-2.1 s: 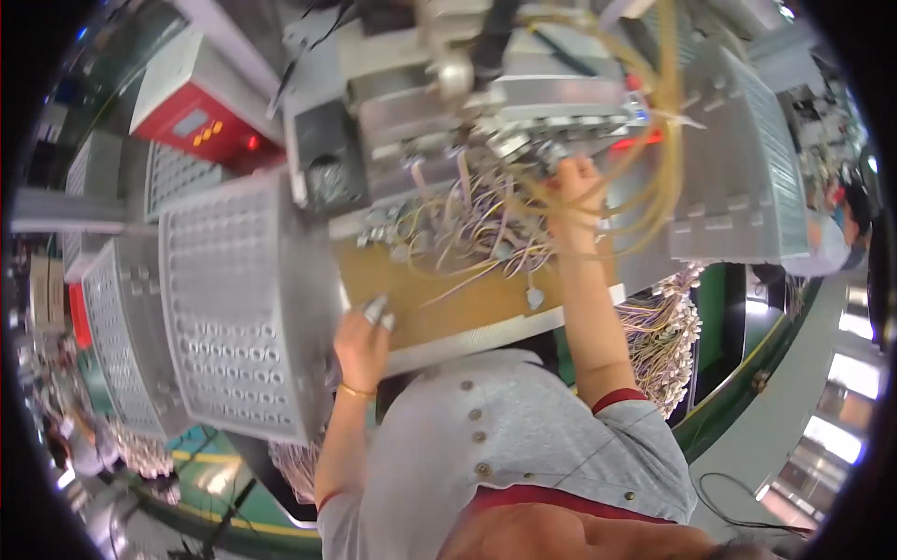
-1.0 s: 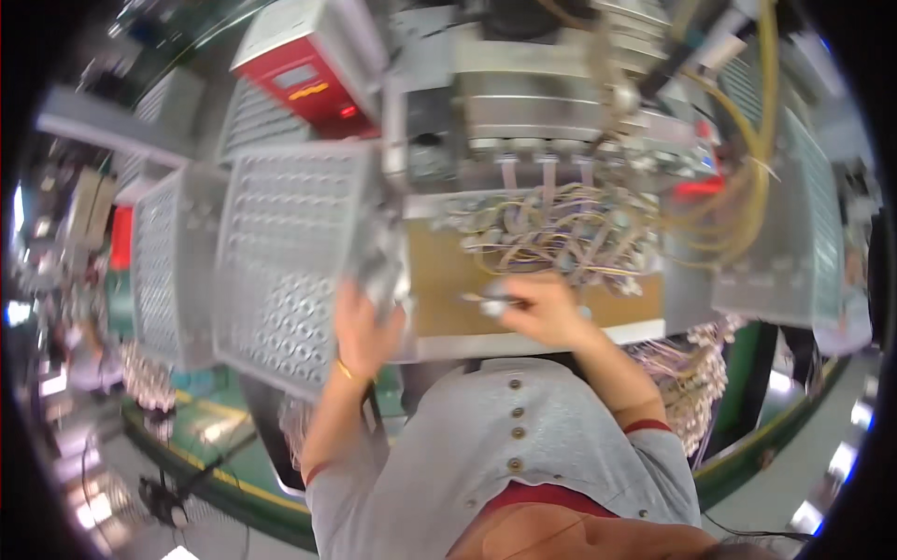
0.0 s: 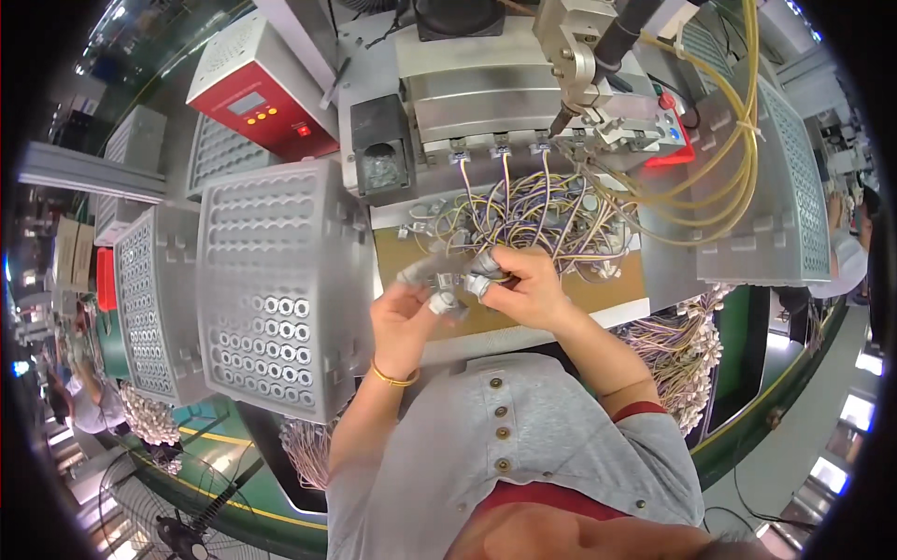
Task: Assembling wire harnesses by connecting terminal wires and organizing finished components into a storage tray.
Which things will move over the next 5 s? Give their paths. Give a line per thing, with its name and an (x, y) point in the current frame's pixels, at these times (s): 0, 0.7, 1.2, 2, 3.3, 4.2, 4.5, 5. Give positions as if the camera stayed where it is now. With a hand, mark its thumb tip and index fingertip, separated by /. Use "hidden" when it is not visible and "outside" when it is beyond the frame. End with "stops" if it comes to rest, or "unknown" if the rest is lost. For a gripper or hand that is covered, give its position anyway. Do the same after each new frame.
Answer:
yellow and purple terminal wire: (484, 274) (503, 284) (569, 237) (604, 193) hidden hidden hidden hidden
small round metal motor: (447, 281) (479, 275) (564, 244) (613, 151) hidden hidden hidden hidden
left hand: (447, 296)/(437, 258) (473, 294)/(468, 263) (535, 272)/(538, 237) (519, 297)/(528, 279) (491, 305)/(492, 289) stops
right hand: (478, 284)/(485, 277) (491, 294)/(503, 289) (565, 239)/(562, 231) (617, 164)/(612, 179) (589, 276)/(590, 271) (609, 378)/(607, 375) (633, 389)/(630, 387) (558, 365)/(559, 360)

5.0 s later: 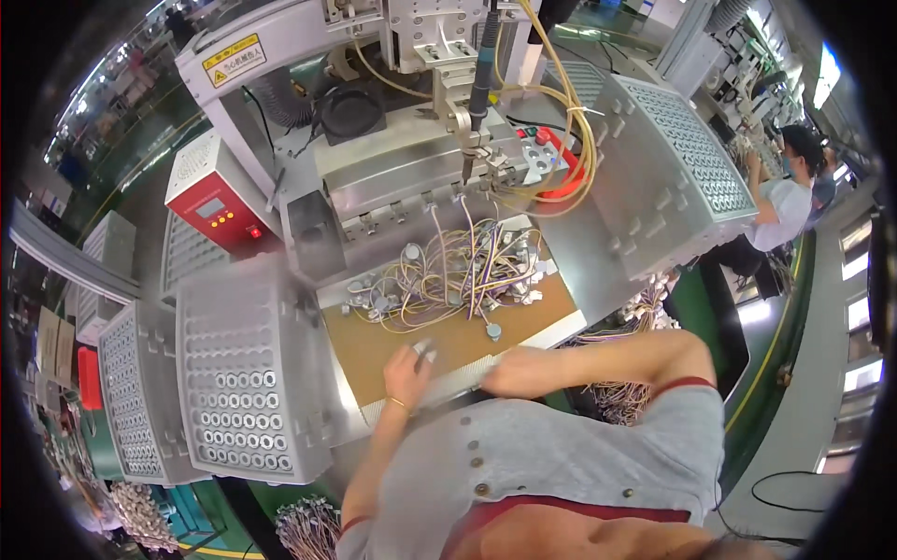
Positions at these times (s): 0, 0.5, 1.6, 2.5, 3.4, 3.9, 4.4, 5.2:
bundle of yellow and purple wire harnesses: (451, 276) (451, 276) (451, 276) (451, 276) (451, 276) (461, 276) (460, 273) (434, 299)
yellow and purple terminal wire: hidden hidden (498, 212) (498, 212) (498, 212) (498, 212) (498, 212) (491, 231)
left hand: (431, 356)/(429, 342) (432, 354)/(428, 340) (429, 351)/(426, 339) (432, 329)/(440, 319) (422, 334)/(425, 321) (419, 307)/(426, 299) (429, 271)/(430, 268) (432, 364)/(419, 372)
right hand: (511, 391)/(511, 388) (667, 464)/(663, 453) (685, 558)/outside (609, 311)/(606, 304) (555, 180)/(555, 165) (565, 225)/(563, 212) (490, 326)/(490, 299) (500, 219)/(487, 216)

